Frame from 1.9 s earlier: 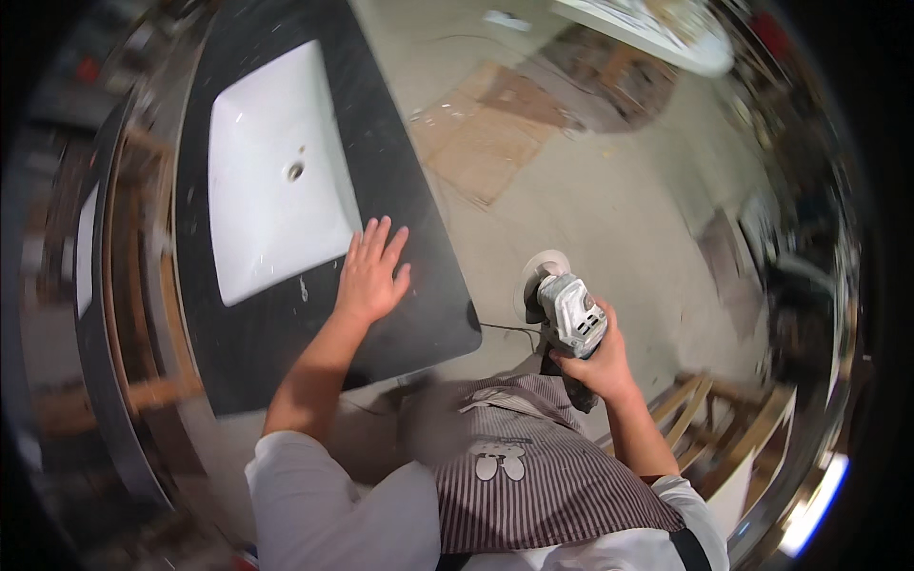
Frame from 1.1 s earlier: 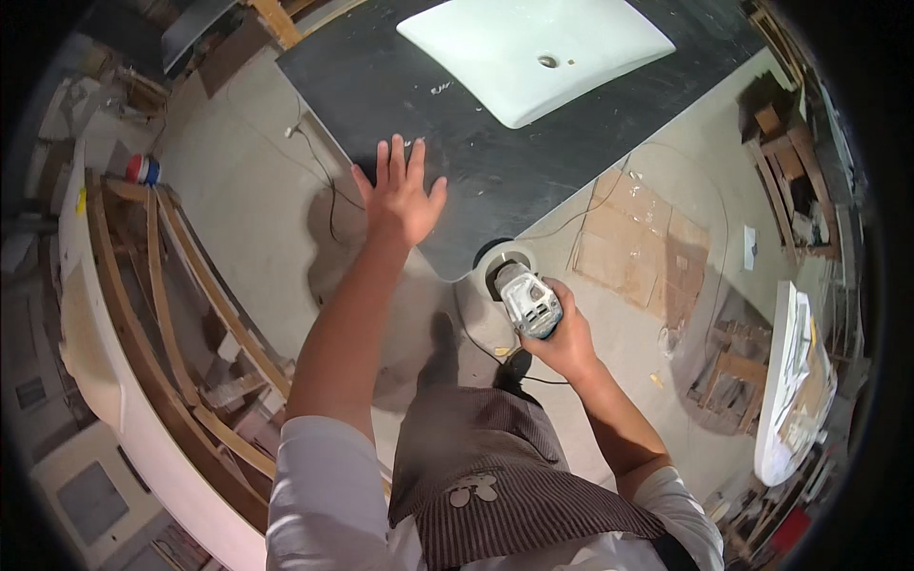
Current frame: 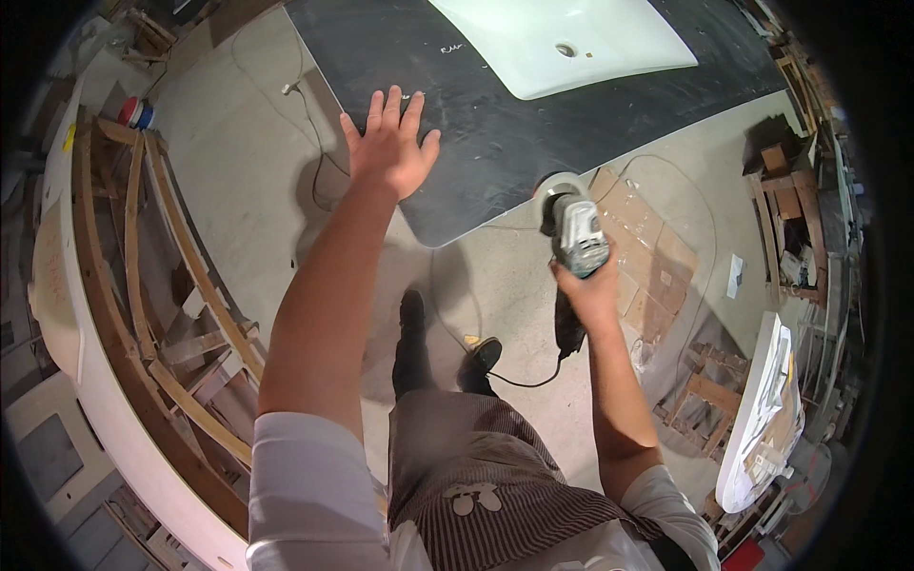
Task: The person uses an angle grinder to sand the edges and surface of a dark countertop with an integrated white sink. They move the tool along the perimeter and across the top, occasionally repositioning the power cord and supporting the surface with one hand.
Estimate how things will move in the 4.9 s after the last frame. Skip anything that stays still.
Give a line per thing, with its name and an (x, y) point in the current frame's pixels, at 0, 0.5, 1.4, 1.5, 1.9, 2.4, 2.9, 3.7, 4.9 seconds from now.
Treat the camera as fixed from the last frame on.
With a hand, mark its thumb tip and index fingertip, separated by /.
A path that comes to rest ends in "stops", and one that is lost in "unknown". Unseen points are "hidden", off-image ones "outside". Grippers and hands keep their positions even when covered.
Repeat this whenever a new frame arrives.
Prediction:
angle grinder: (577, 243) (496, 292) (576, 247) (592, 235) (643, 201) (492, 289) (578, 234) (661, 191) (636, 205)
right hand: (554, 263)/(594, 233) (494, 327)/(521, 270) (556, 268)/(598, 235) (572, 254)/(610, 227) (627, 206)/(656, 200) (499, 319)/(524, 263) (563, 259)/(602, 227) (649, 190)/(673, 187) (632, 232)/(651, 196)

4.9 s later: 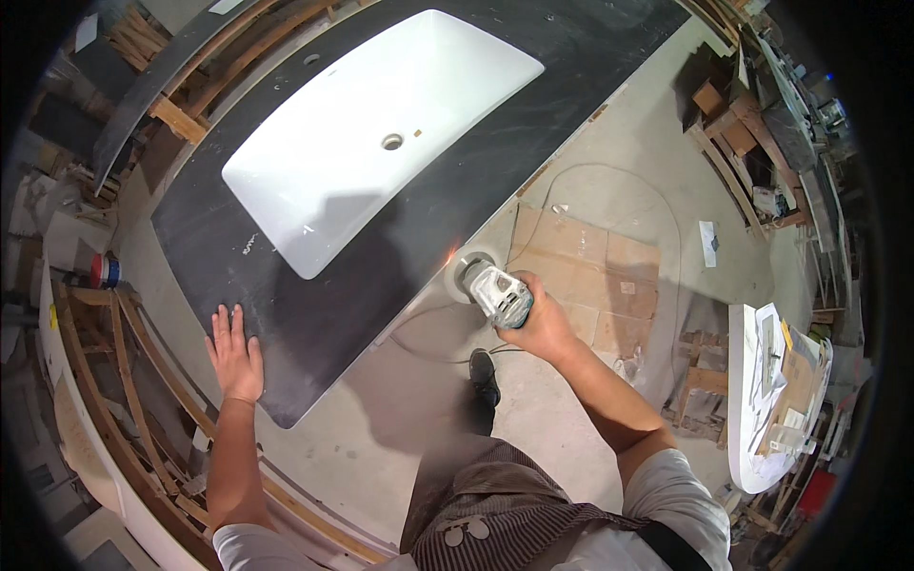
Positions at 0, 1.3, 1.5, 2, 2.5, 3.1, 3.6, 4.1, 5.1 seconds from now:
angle grinder: (498, 294) (548, 227) (571, 206) (603, 166) (633, 129) (584, 184) (607, 147) (643, 114) (763, 173)
black power cord: (443, 357) (443, 357) (443, 357) (443, 357) (443, 357) (443, 357) (443, 357) (443, 357) (597, 328)
left hand: (250, 341)/(235, 307) (312, 341)/(276, 324) (335, 321)/(299, 299) (425, 241)/(393, 209) (436, 225)/(409, 187) (426, 232)/(404, 193) (421, 236)/(398, 198) (418, 240)/(391, 205) (532, 392)/(524, 403)
right hand: (500, 326)/(516, 275) (541, 258)/(562, 213) (562, 229)/(584, 195) (593, 177)/(614, 158) (624, 133)/(639, 126) (598, 212)/(591, 167) (613, 171)/(618, 141) (638, 121)/(651, 112) (778, 141)/(762, 138)

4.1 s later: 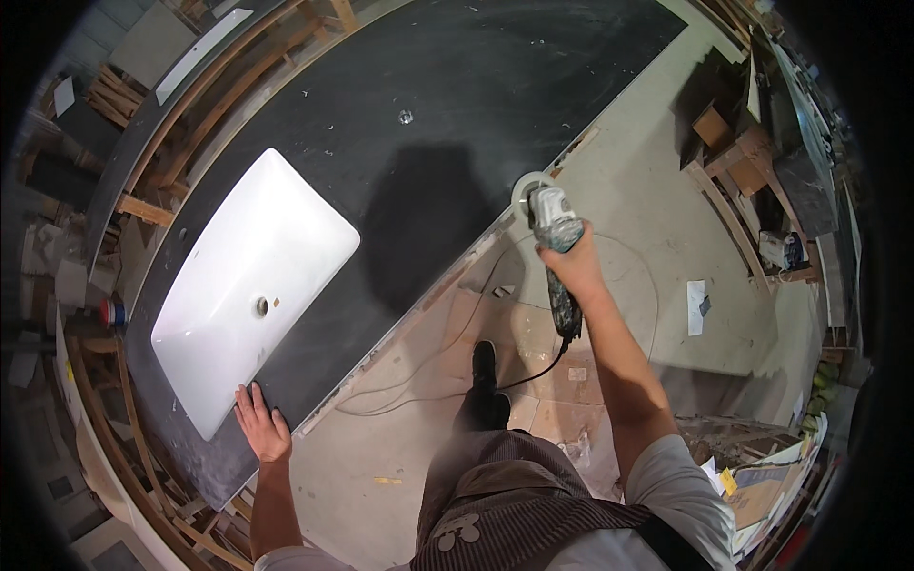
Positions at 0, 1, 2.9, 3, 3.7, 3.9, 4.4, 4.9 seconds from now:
angle grinder: (556, 230) (703, 371) (685, 452) (690, 426) (733, 361) (723, 265) (522, 227) (463, 262)
black power cord: (450, 395) (495, 452) hidden outside (338, 372) (365, 377) (379, 321) (377, 350)
left hand: (273, 411)/(251, 384) (402, 504)/(398, 508) unknown
right hand: (541, 248)/(574, 220) (752, 327)/(722, 319) (811, 415)/(744, 391) (798, 381)/(739, 343) (765, 349)/(760, 283) (722, 271)/(731, 212) (525, 265)/(540, 205) (486, 287)/(476, 235)

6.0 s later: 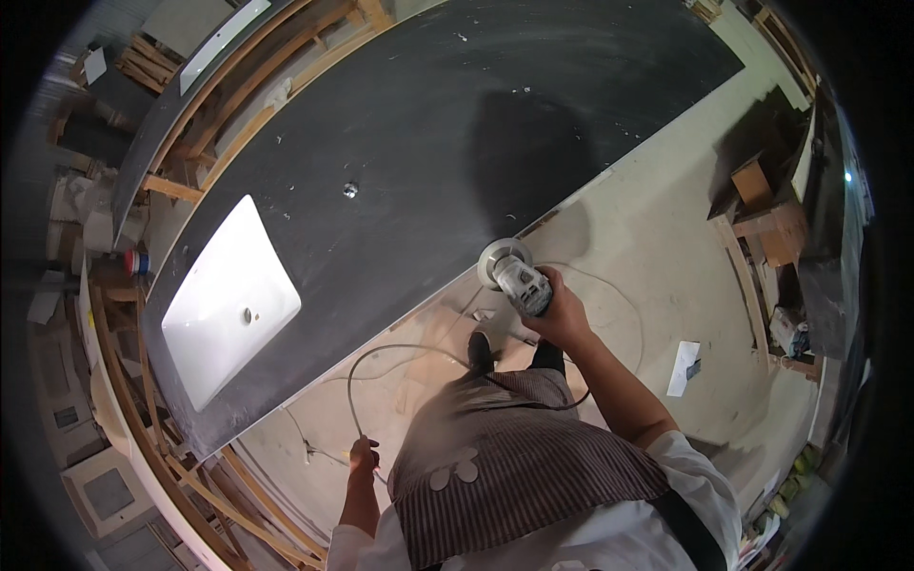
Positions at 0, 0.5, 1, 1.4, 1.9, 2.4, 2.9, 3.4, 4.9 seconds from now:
angle grinder: (520, 283) (555, 258) (602, 223) (653, 189) (541, 270) (524, 272) (590, 227) (647, 187) (639, 191)
black power cord: (400, 345) (408, 342) (418, 339) (433, 338) (419, 341) (420, 347) (434, 327) (461, 318) (532, 279)
left hand: (361, 433)/(374, 445) (359, 429)/(371, 440) (360, 427)/(373, 438) (381, 425)/(393, 437) (381, 428)/(392, 438) (370, 433)/(382, 443) (376, 414)/(387, 425) (402, 405)/(412, 417) (509, 350)/(512, 360)
right hand: (525, 316)/(541, 270) (553, 291)/(575, 249) (589, 246)/(617, 218) (640, 195)/(660, 183) (553, 302)/(561, 254) (533, 302)/(542, 255) (587, 254)/(605, 222) (636, 200)/(657, 182) (649, 218)/(651, 181)

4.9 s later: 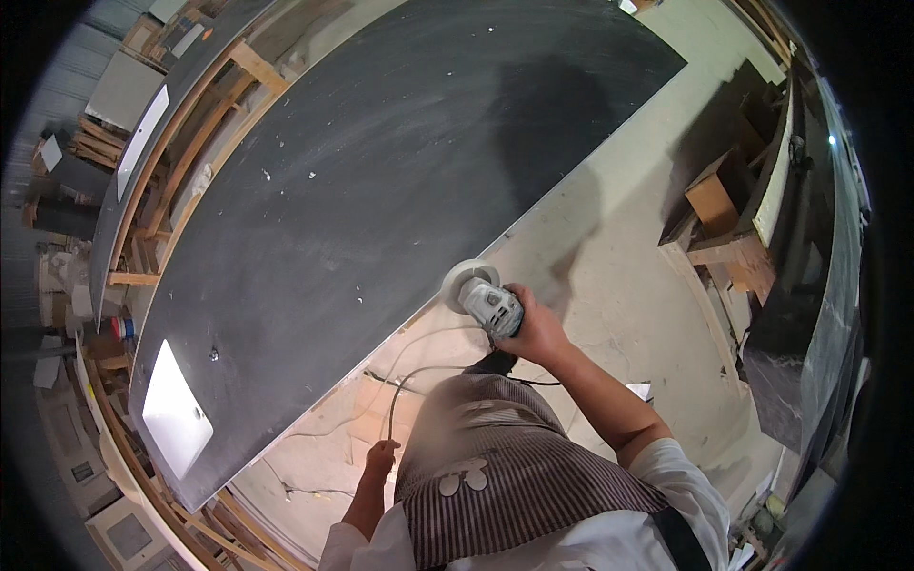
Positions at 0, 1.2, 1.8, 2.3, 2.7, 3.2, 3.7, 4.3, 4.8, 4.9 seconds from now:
angle grinder: (488, 305) (635, 181) (620, 199) (505, 289) (559, 237) (629, 168) (664, 133) (691, 106) (668, 147) (639, 166)
black power cord: (418, 370) (448, 332) (482, 344) (467, 356) (482, 338) (500, 320) (545, 298) (568, 290) (533, 296) (530, 310)
left hand: (392, 440)/(399, 447) (402, 414)/(408, 418) (472, 422)/(471, 425) (455, 425)/(454, 425) (449, 421)/(448, 423) (460, 411)/(460, 414) (479, 394)/(477, 397) (491, 392)/(489, 397) (500, 387)/(495, 392) (498, 382)/(494, 389)
right hand: (500, 337)/(508, 289) (620, 189)/(640, 176) (618, 227)/(625, 188) (525, 314)/(519, 261) (569, 269)/(574, 222) (625, 188)/(640, 165) (658, 144)/(670, 135) (683, 105)/(685, 107) (667, 164)/(673, 140) (648, 193)/(648, 156)

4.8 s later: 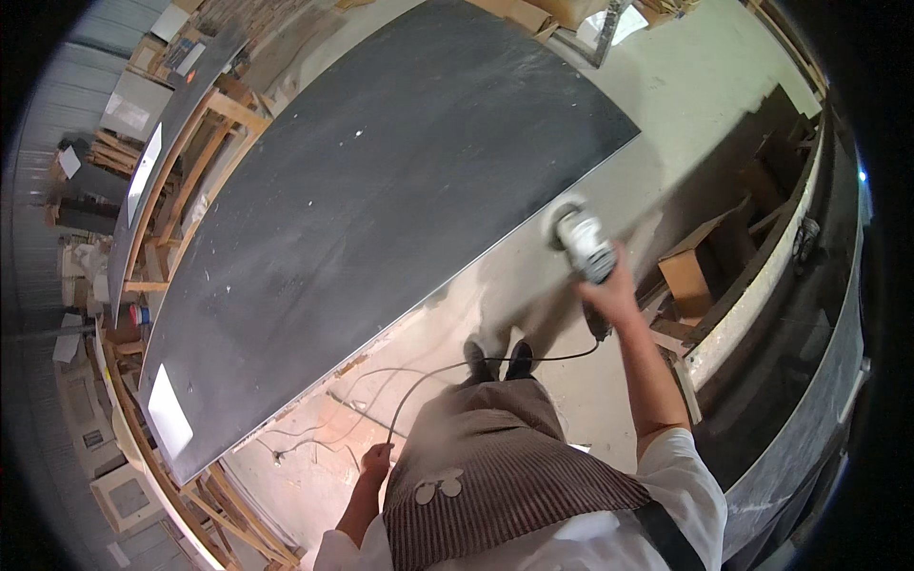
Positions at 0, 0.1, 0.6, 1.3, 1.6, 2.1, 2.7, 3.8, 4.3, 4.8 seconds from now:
angle grinder: (587, 253) (532, 281) (443, 342) (525, 275) (582, 234) (648, 189) (599, 220) (610, 200) (615, 195) (597, 205)
black power cord: (443, 368) (439, 380) (419, 378) (450, 353) (457, 343) (495, 331) (465, 347) (442, 340) (436, 341) (432, 347)
left hand: (390, 445)/(391, 446) (392, 439)/(393, 442) (391, 430)/(393, 430) (387, 422)/(389, 422) (390, 415)/(393, 416) (394, 399)/(398, 400) (392, 405)/(398, 406) (372, 399)/(374, 400) (373, 391)/(373, 392) (373, 392)/(373, 394)
right hand: (574, 278)/(601, 239) (533, 316)/(551, 266) (460, 365)/(457, 319) (523, 310)/(546, 266) (570, 262)/(599, 233) (634, 195)/(659, 191) (600, 253)/(618, 219) (605, 222)/(623, 210) (608, 220)/(625, 207) (598, 236)/(617, 212)

